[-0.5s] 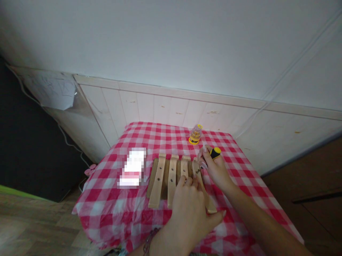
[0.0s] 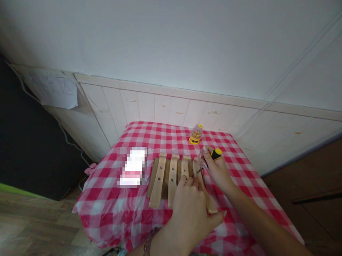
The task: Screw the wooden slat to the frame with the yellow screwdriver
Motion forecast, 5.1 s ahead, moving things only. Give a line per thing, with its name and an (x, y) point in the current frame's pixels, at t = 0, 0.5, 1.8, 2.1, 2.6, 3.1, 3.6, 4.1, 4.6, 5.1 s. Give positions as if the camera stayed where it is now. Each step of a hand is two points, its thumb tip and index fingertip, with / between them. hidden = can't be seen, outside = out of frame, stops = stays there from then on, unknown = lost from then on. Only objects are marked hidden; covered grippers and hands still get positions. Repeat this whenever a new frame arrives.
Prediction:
yellow and black screwdriver: (212, 157) (207, 158) (210, 159) (207, 159) (209, 158) (210, 160) (205, 162) (205, 161) (210, 161) (212, 162)
right hand: (203, 147)/(202, 158) (222, 145)/(201, 150) (222, 149)/(206, 151) (216, 150)/(205, 155) (219, 150)/(206, 155) (211, 159)/(207, 157) (206, 161)/(205, 155) (212, 154)/(202, 155) (221, 153)/(206, 155) (207, 157)/(210, 158)

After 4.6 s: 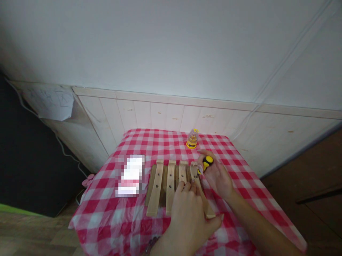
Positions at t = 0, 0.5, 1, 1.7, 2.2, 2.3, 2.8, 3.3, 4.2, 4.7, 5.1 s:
yellow and black screwdriver: (206, 164) (207, 166) (204, 169) (207, 166) (200, 163) (199, 164) (204, 167) (204, 171) (212, 170) (210, 170) (204, 166)
left hand: (224, 215)/(201, 198) (224, 215)/(201, 192) (226, 216)/(201, 192) (222, 216)/(200, 189) (219, 216)/(202, 198) (216, 214)/(201, 195) (215, 214)/(201, 195) (216, 216)/(204, 203) (216, 214)/(204, 198) (218, 214)/(203, 198) (218, 216)/(201, 194)
right hand: (215, 156)/(201, 159) (202, 161)/(205, 162) (204, 169)/(202, 164) (207, 154)/(204, 156) (197, 152)/(194, 154) (203, 152)/(196, 156) (207, 166)/(198, 161) (205, 170)/(200, 168) (209, 173)/(210, 167) (217, 161)/(211, 168) (207, 162)/(202, 163)

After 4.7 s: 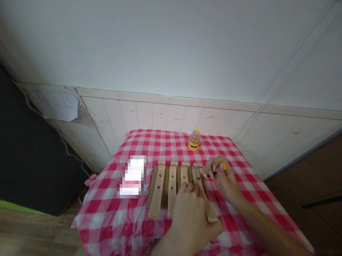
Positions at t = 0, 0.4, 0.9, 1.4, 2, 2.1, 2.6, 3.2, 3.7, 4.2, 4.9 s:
yellow and black screwdriver: (213, 171) (206, 168) (207, 167) (211, 169) (213, 171) (215, 173) (210, 173) (209, 167) (213, 171) (215, 173) (214, 175)
left hand: (220, 217)/(205, 200) (221, 219)/(203, 196) (221, 220)/(203, 199) (219, 219)/(202, 194) (223, 221)/(203, 200) (222, 220)/(204, 199) (220, 219)/(204, 204) stops
right hand: (220, 163)/(214, 170) (210, 163)/(204, 164) (215, 161)/(199, 160) (215, 164)/(211, 161) (208, 167)/(213, 168) (214, 171)/(211, 171) (216, 174)/(211, 169) (218, 158)/(202, 159) (210, 165)/(214, 167) (206, 165)/(209, 172) (219, 172)/(212, 171)

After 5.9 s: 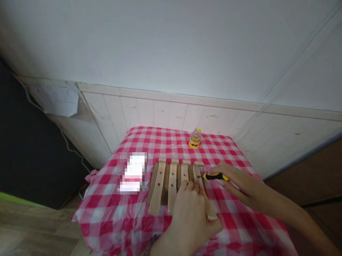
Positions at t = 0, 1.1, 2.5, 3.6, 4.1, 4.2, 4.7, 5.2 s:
yellow and black screwdriver: (215, 176) (216, 176) (215, 174) (214, 174) (212, 171) (211, 170) (212, 170) (209, 166)
right hand: (219, 179)/(210, 176) (212, 174)/(217, 172) (218, 173)/(213, 167) (214, 176)/(212, 175) (205, 160)/(217, 169) (206, 164)/(211, 165) (211, 170)/(213, 170) (204, 162)/(202, 159)

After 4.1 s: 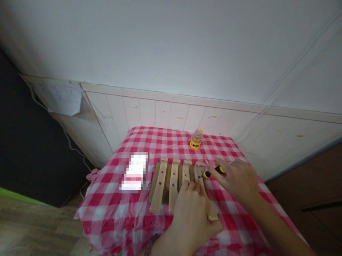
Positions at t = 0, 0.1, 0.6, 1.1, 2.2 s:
right hand: (207, 161)/(218, 170) (207, 165)/(212, 166) (212, 170)/(214, 171) (205, 162)/(203, 160) (209, 162)/(207, 165)

